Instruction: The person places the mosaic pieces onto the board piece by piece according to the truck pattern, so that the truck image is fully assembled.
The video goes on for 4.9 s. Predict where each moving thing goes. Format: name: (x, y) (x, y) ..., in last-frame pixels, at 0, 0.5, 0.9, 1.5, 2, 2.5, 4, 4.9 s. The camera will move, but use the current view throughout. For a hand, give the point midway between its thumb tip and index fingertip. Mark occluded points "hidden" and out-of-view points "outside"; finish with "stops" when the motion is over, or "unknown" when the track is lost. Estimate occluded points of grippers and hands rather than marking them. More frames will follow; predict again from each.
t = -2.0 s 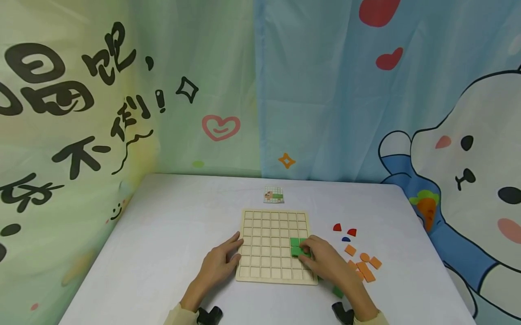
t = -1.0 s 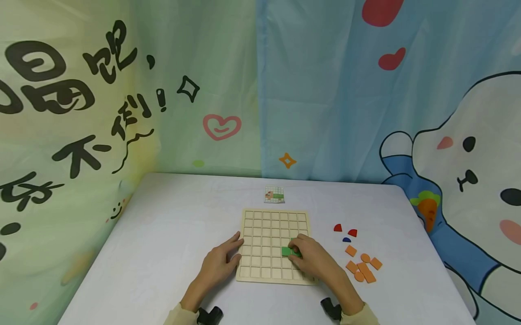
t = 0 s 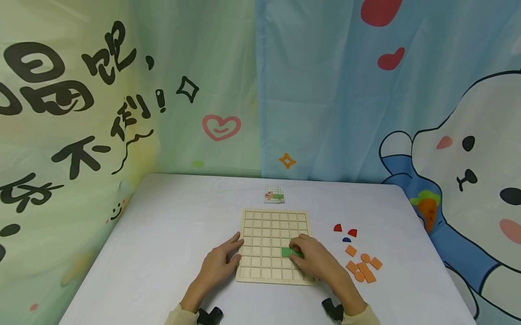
green square tile: (339, 291) (339, 291) (339, 291) (339, 291) (340, 291) (340, 290) (318, 261) (297, 245)
right hand: (294, 250) (306, 252) (318, 259) (338, 275) (343, 290) (344, 290) (323, 262) (303, 246)

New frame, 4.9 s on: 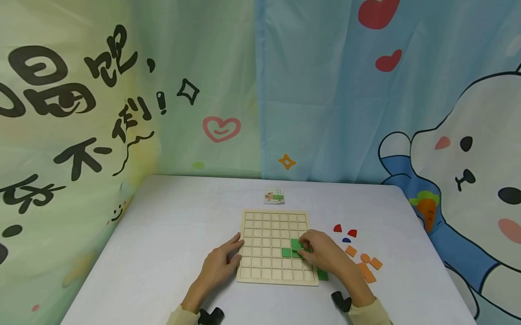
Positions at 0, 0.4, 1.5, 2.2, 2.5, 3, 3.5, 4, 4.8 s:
green square tile: (297, 246) (293, 244) (287, 243) stops
right hand: (303, 246) (300, 245) (294, 242) (294, 242) (298, 242) (311, 247) (320, 253) (327, 260) (330, 265)

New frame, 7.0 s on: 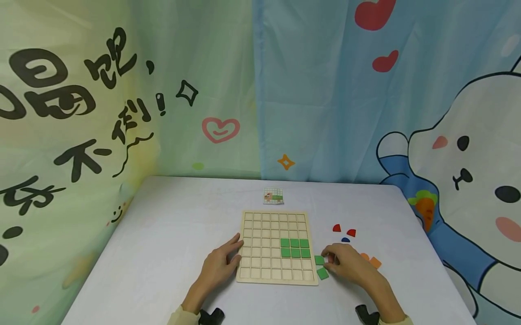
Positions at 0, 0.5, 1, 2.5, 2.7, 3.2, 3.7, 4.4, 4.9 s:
green square tile: (319, 260) (321, 258) (316, 256) (290, 251) (286, 251) (280, 252) stops
right hand: (327, 260) (327, 258) (322, 256) (297, 251) (295, 251) (288, 250) (284, 250) (284, 250) (295, 250)

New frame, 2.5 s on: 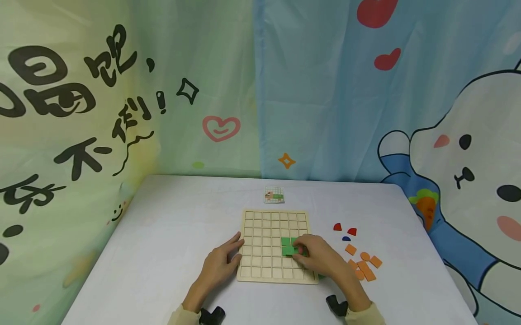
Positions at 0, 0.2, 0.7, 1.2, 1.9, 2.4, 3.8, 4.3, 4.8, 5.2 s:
green square tile: (291, 250) (287, 250) (280, 251) stops
green square tile: (322, 275) (322, 275) (322, 275) (322, 275) (322, 275) (322, 275) (322, 275) (324, 272) (324, 270) (320, 264)
right hand: (298, 249) (295, 249) (289, 249) (285, 249) (285, 249) (296, 249) (328, 270) (329, 271) (330, 269) (326, 264)

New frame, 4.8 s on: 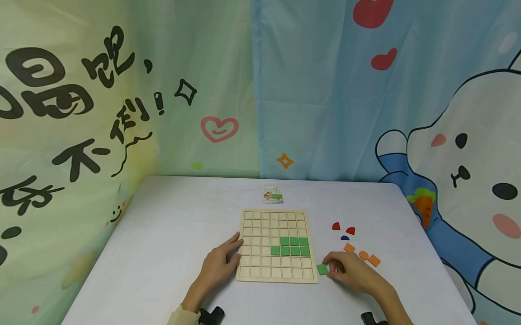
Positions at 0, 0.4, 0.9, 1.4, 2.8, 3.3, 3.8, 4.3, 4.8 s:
green square tile: (322, 269) (318, 264) (307, 257) (298, 254) (278, 243) stops
right hand: (328, 268) (325, 263) (314, 255) (305, 253) (286, 242) (284, 240) stops

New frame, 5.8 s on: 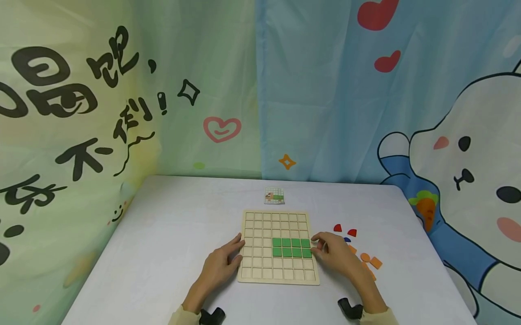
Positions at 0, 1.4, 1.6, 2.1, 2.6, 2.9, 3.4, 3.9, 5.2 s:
orange square tile: (353, 249) (353, 249) (351, 250) (351, 250) (351, 248) (348, 249) (341, 246) (325, 246) (288, 251)
right hand: (316, 243) (356, 250) (357, 251) (358, 252) (358, 250) (355, 249) (347, 247) (332, 246) (297, 250)

